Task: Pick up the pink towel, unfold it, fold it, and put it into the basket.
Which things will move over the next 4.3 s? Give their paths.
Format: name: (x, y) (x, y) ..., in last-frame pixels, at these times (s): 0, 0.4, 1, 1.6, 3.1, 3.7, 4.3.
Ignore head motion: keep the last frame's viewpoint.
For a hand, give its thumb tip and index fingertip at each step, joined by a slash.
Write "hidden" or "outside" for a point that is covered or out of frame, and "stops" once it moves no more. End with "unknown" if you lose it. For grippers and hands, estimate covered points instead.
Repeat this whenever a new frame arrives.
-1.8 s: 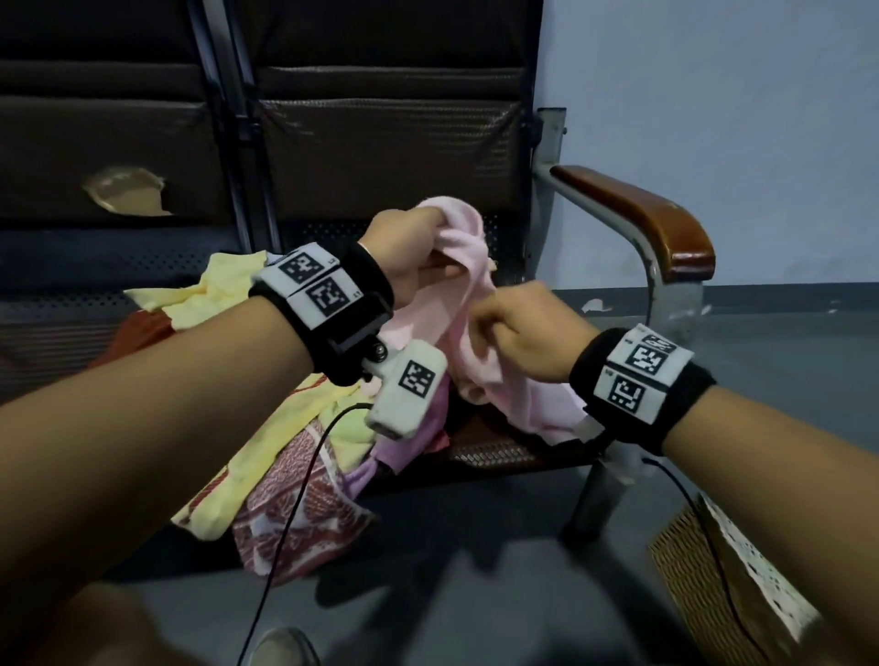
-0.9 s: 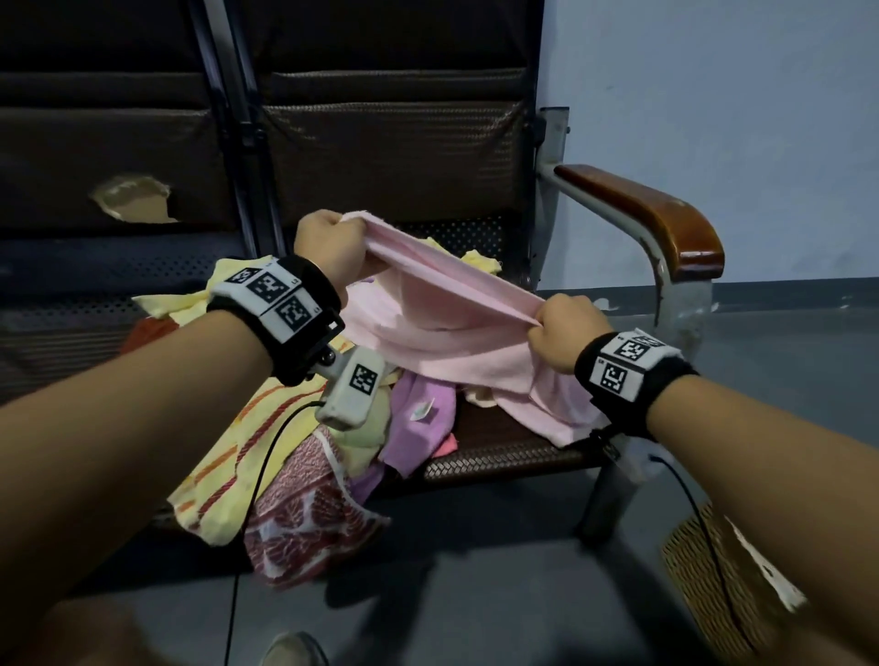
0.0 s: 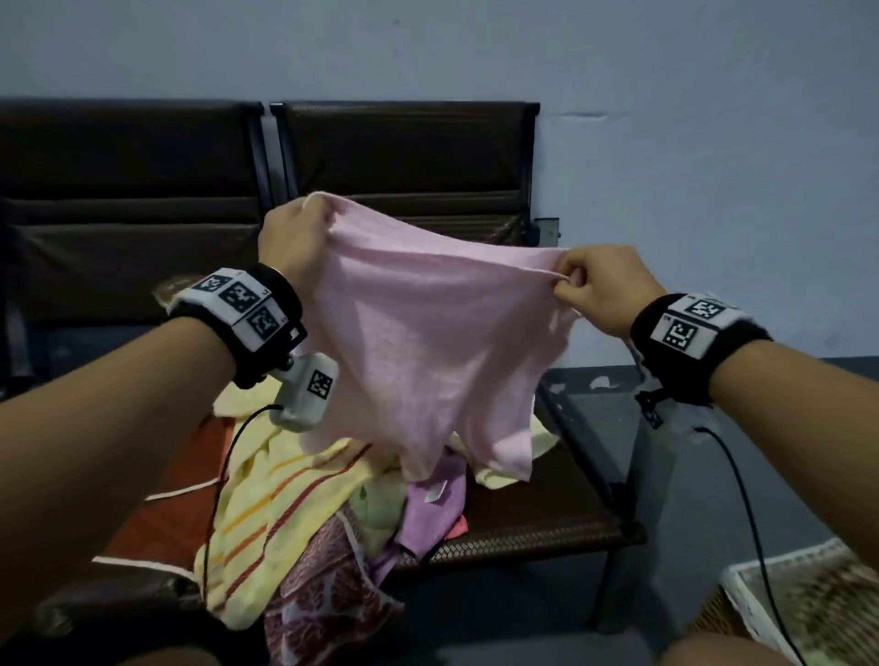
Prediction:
pink towel: (433, 336) (455, 331) (475, 366) (501, 379) (484, 454) (467, 438) (478, 447)
left hand: (323, 204)/(339, 224) (356, 225)/(362, 225) (412, 216)/(419, 250) (450, 303)/(464, 275) (452, 400)/(445, 424) (448, 412)/(447, 408) (438, 420)/(426, 432)
right hand: (560, 285)/(558, 290) (605, 250)/(578, 261) (541, 265)/(543, 283) (511, 296)/(474, 282) (519, 434)/(518, 438) (488, 465)/(491, 447) (513, 435)/(519, 446)

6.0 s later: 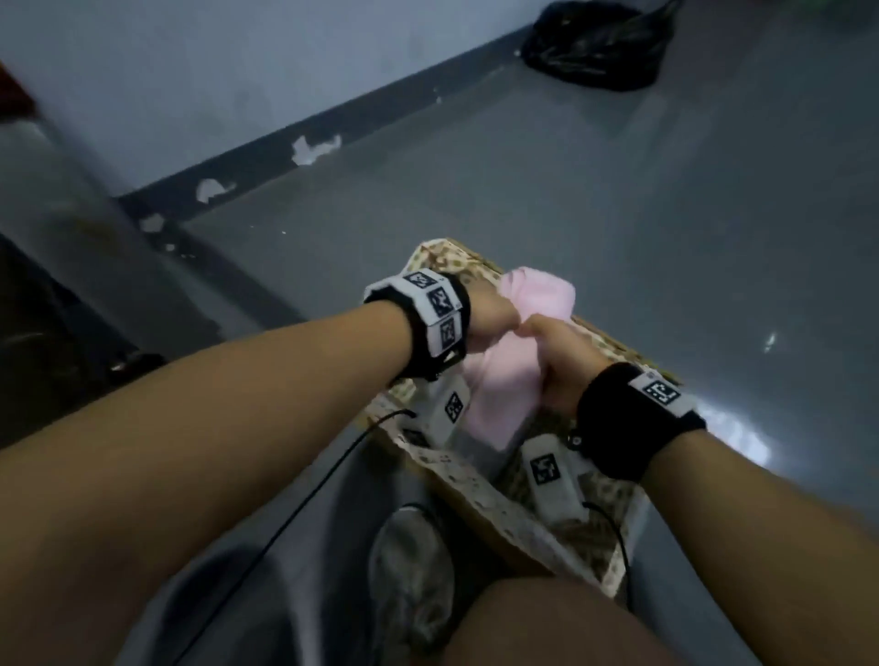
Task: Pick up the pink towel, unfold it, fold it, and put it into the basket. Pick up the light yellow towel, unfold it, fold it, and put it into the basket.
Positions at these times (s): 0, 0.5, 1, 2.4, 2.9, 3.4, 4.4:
pink towel: (511, 364) (513, 414) (516, 468) hidden hidden hidden hidden

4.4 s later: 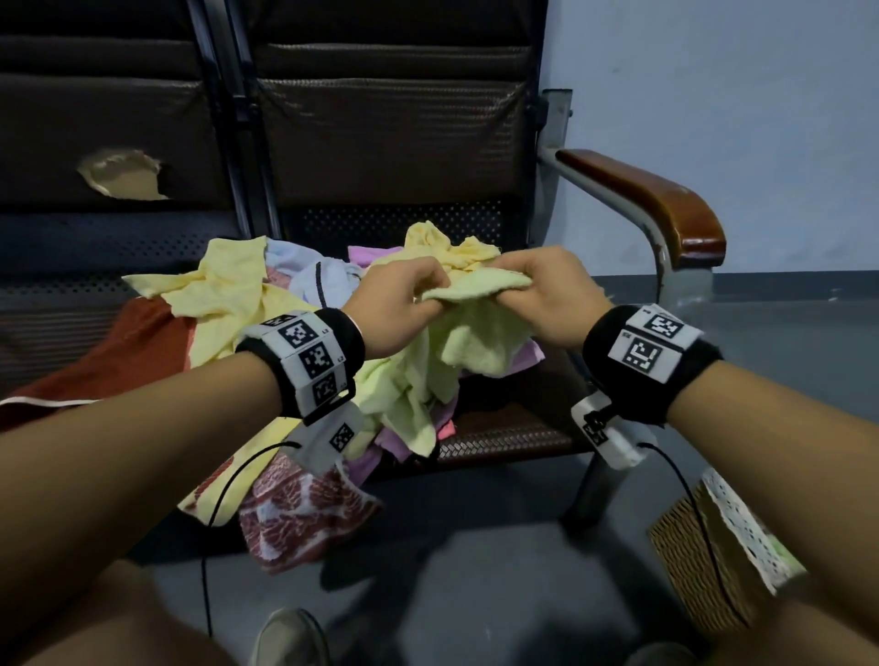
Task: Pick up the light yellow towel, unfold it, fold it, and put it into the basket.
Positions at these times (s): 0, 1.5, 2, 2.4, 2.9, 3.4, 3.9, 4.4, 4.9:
light yellow towel: (453, 343) (444, 310) (441, 308) (439, 295) (424, 302) (457, 268) (487, 253) (501, 205) (509, 255)
left hand: (443, 300)/(448, 293) (426, 199)/(408, 216) (409, 180)/(424, 194) (410, 182)/(434, 181) (289, 178)/(305, 194) (332, 135)/(352, 160) (340, 112)/(339, 92) outside/(351, 45) (551, 85)/(551, 125)
right hand: (493, 289)/(472, 283) (530, 314)/(491, 327) (501, 326)/(447, 330) (422, 338)/(467, 362) (517, 319)/(549, 343) (614, 198)/(581, 214) (600, 122)/(620, 154) (624, 78)/(650, 122) (527, 66)/(516, 115)

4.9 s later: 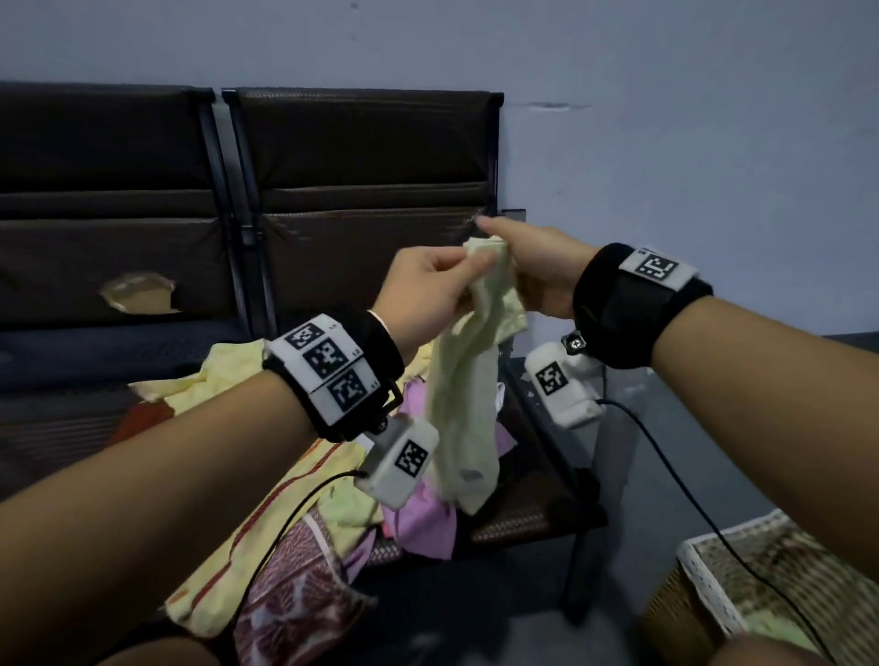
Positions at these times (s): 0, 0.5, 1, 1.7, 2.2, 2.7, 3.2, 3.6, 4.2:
light yellow towel: (470, 371) (479, 379) (475, 274) (473, 457) (459, 428) (460, 428) (470, 431) (461, 438) (539, 395)
left hand: (487, 257)/(492, 278) (452, 285)/(461, 281) (447, 199)/(449, 198) (433, 453)/(430, 459) (416, 389)/(413, 394) (420, 467)/(429, 426) (428, 411)/(425, 412) (430, 456)/(439, 413) (533, 344)/(510, 325)
right hand: (472, 236)/(469, 262) (481, 278)/(472, 283) (531, 212)/(531, 228) (517, 458)/(521, 466) (490, 390)/(489, 385) (498, 461)/(486, 428) (510, 412)/(512, 410) (483, 454)/(480, 417) (530, 401)/(529, 396)

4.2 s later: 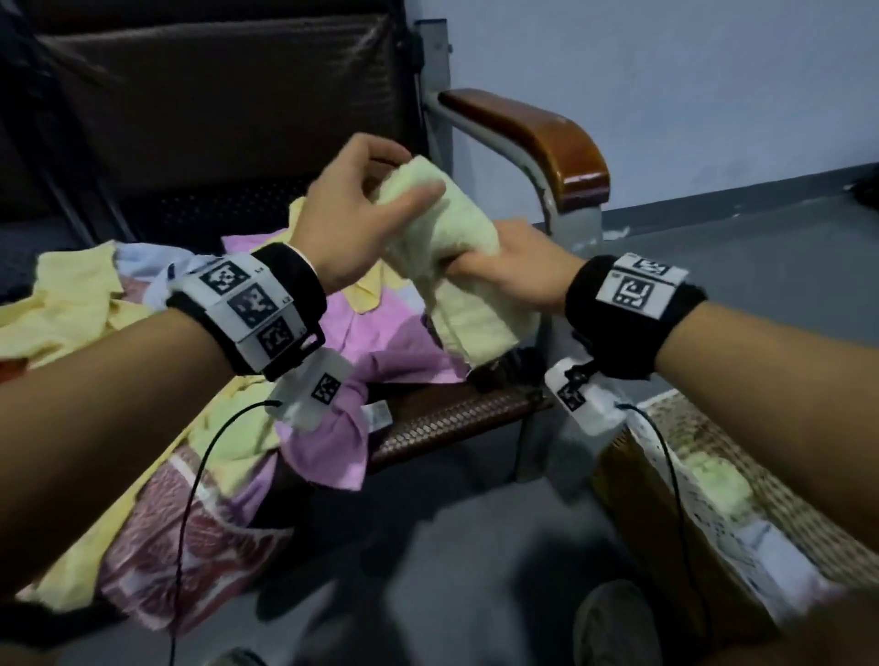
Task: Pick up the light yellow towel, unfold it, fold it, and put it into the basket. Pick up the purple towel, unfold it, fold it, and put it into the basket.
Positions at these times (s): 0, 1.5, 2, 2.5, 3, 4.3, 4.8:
light yellow towel: (453, 261) (712, 465) stops
purple towel: (364, 364) (364, 364) (364, 364) (325, 374) (326, 362) (413, 325) (409, 326)
left hand: (436, 185)/(407, 164) (766, 423)/(747, 422) (585, 299)/(575, 301) (327, 384)/(319, 362) (340, 348)/(321, 282) (378, 236)/(382, 212) (356, 243)/(357, 238)
right hand: (446, 272)/(445, 267) (739, 433)/(732, 442) (559, 330)/(547, 339) (373, 366)/(377, 329) (367, 266)/(371, 297) (384, 229)/(398, 249) (411, 246)/(424, 216)

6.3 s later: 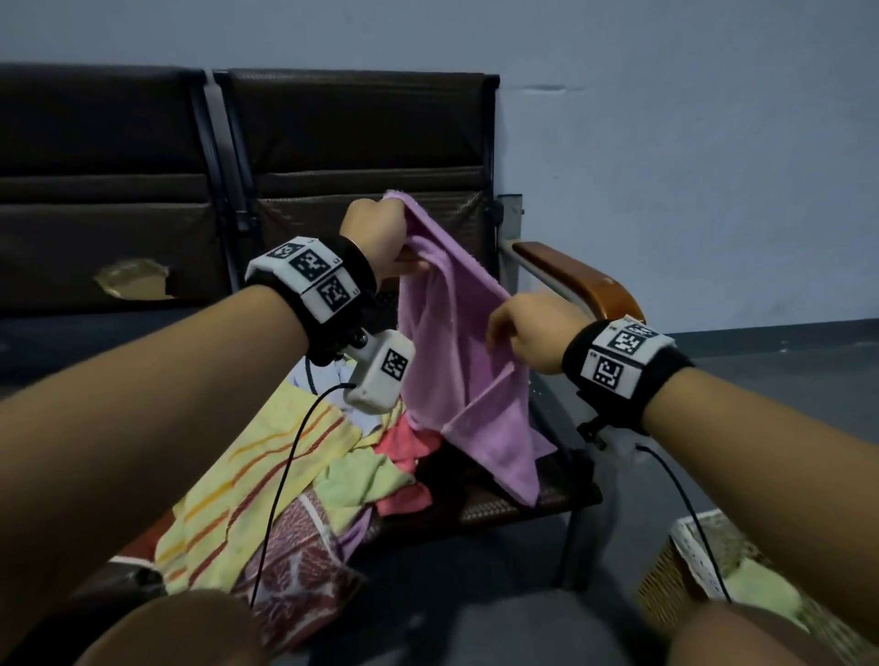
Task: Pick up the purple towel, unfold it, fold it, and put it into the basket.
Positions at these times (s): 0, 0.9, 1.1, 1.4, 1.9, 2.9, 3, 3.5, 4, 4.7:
purple towel: (460, 350) (440, 370) (459, 388) (469, 386) (435, 349) (440, 348) (447, 351) (469, 371) (472, 259) (473, 437)
left hand: (401, 215)/(410, 221) (336, 271)/(364, 264) (360, 330)/(372, 330) (398, 338)/(386, 330) (309, 252)/(330, 268) (395, 205)/(404, 233) (444, 225)/(457, 250) (438, 291)/(444, 282) (425, 195)/(427, 187) (432, 435)/(432, 440)
right hand: (516, 335)/(490, 350) (505, 356)/(511, 374) (531, 337)/(526, 349) (541, 327)/(529, 333) (551, 322)/(536, 334) (478, 235)/(478, 260) (460, 234)/(455, 261) (473, 265)/(449, 262) (528, 217)/(526, 230) (512, 438)/(513, 447)

